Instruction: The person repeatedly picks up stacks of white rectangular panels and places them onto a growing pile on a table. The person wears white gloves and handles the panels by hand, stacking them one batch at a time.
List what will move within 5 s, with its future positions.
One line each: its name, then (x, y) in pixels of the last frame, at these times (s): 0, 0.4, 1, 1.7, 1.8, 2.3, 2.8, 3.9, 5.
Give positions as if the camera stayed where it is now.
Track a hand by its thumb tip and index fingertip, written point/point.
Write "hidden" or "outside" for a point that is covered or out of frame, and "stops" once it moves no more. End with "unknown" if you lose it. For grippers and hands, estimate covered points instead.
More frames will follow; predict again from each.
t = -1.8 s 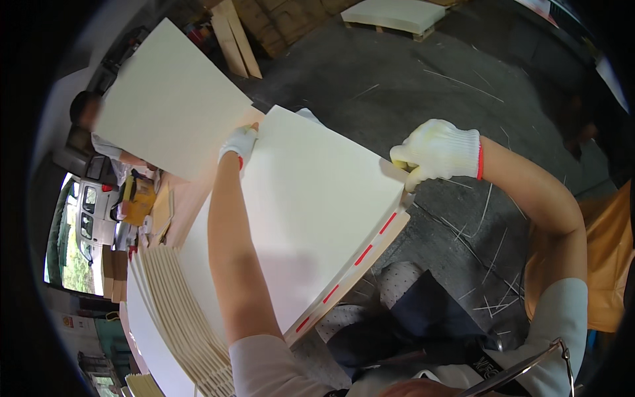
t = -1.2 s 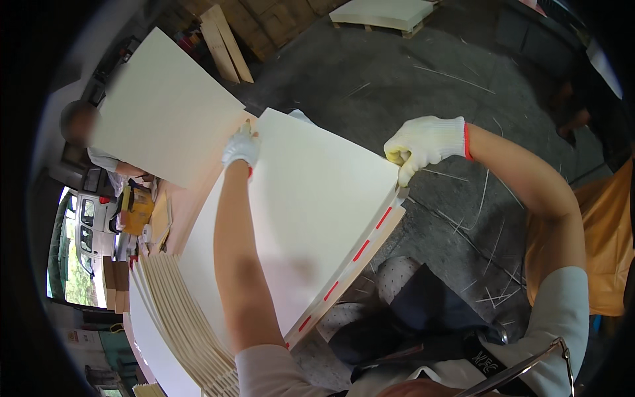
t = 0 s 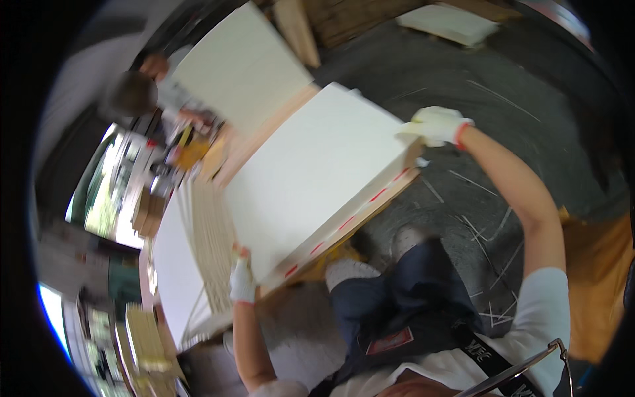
batch of white rectangular panels: (313, 174) (295, 178) (303, 168) (305, 167) (302, 167) (303, 167) (303, 166) (302, 168) (303, 162)
left hand: (243, 249)/(234, 241) (364, 164)/(368, 153) (381, 144)/(387, 134) (386, 152)/(382, 132) (385, 148)/(382, 130) (388, 151)/(385, 136) (380, 141)/(383, 131) (387, 153)/(385, 136) (383, 143)/(382, 127)
right hand: (405, 135)/(423, 138) (405, 134)/(428, 132) (393, 114)/(403, 128) (403, 113)/(406, 127) (402, 115)/(406, 128) (401, 115)/(406, 126) (401, 116)/(406, 126) (404, 115)/(407, 124) (393, 119)/(396, 123)

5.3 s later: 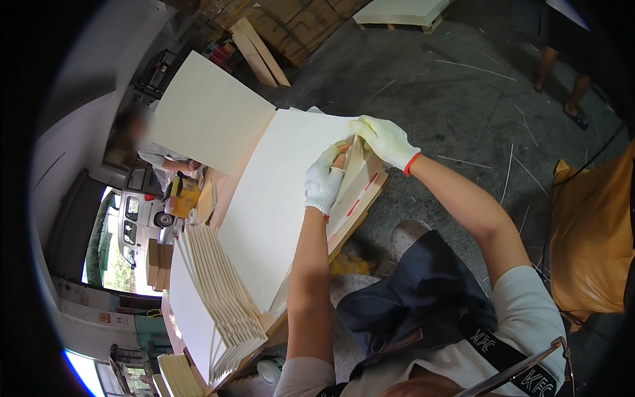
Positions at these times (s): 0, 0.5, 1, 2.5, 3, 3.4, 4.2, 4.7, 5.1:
right hand: (354, 125)/(357, 131) (354, 127)/(359, 131) (356, 128)/(360, 131) (355, 129)/(364, 133) (356, 128)/(364, 132) (364, 146)/(378, 138) (357, 127)/(354, 129) stops

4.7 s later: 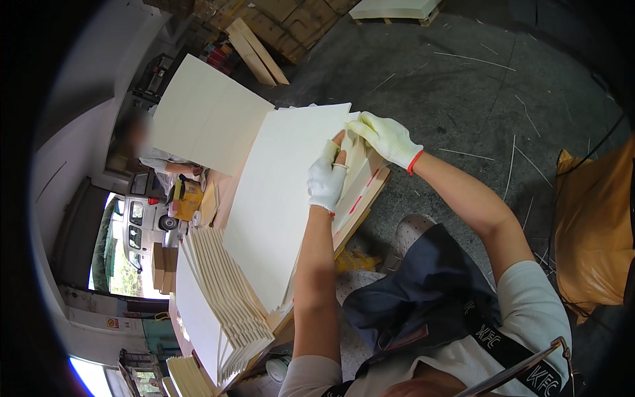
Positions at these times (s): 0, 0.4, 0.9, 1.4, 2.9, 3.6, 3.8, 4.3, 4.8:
batch of white rectangular panels: (278, 194) (278, 194) (278, 194) (277, 195) (284, 200) (324, 237) (252, 266) (158, 317) (194, 320)
left hand: (348, 155)/(344, 140) (354, 159)/(350, 143) (356, 160)/(350, 144) (348, 156)/(347, 144) (318, 280)/(314, 274) (295, 308)/(293, 293) (259, 351)/(254, 337) (190, 362)/(187, 356) (210, 353)/(211, 351)
right hand: (355, 125)/(355, 123) (357, 125)/(355, 123) (357, 127)/(357, 124) (355, 125)/(363, 129) (296, 224)/(297, 223) (410, 237)/(398, 223) (352, 250)/(336, 231) (189, 319)/(192, 312) (206, 310)/(214, 310)

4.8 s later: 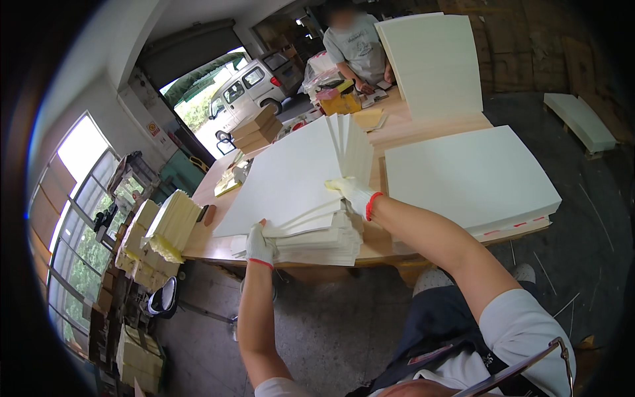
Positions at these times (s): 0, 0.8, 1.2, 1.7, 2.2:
batch of white rectangular panels: (288, 179) (312, 173) stops
left hand: (259, 218)/(261, 217) (515, 208)/(523, 199) (527, 192)/(530, 188) (532, 198)/(535, 188) (534, 200)/(535, 179)
right hand: (324, 182)/(326, 189) (560, 189)/(563, 195) (547, 186)/(552, 188) (555, 180)/(550, 189) (555, 180)/(550, 190)

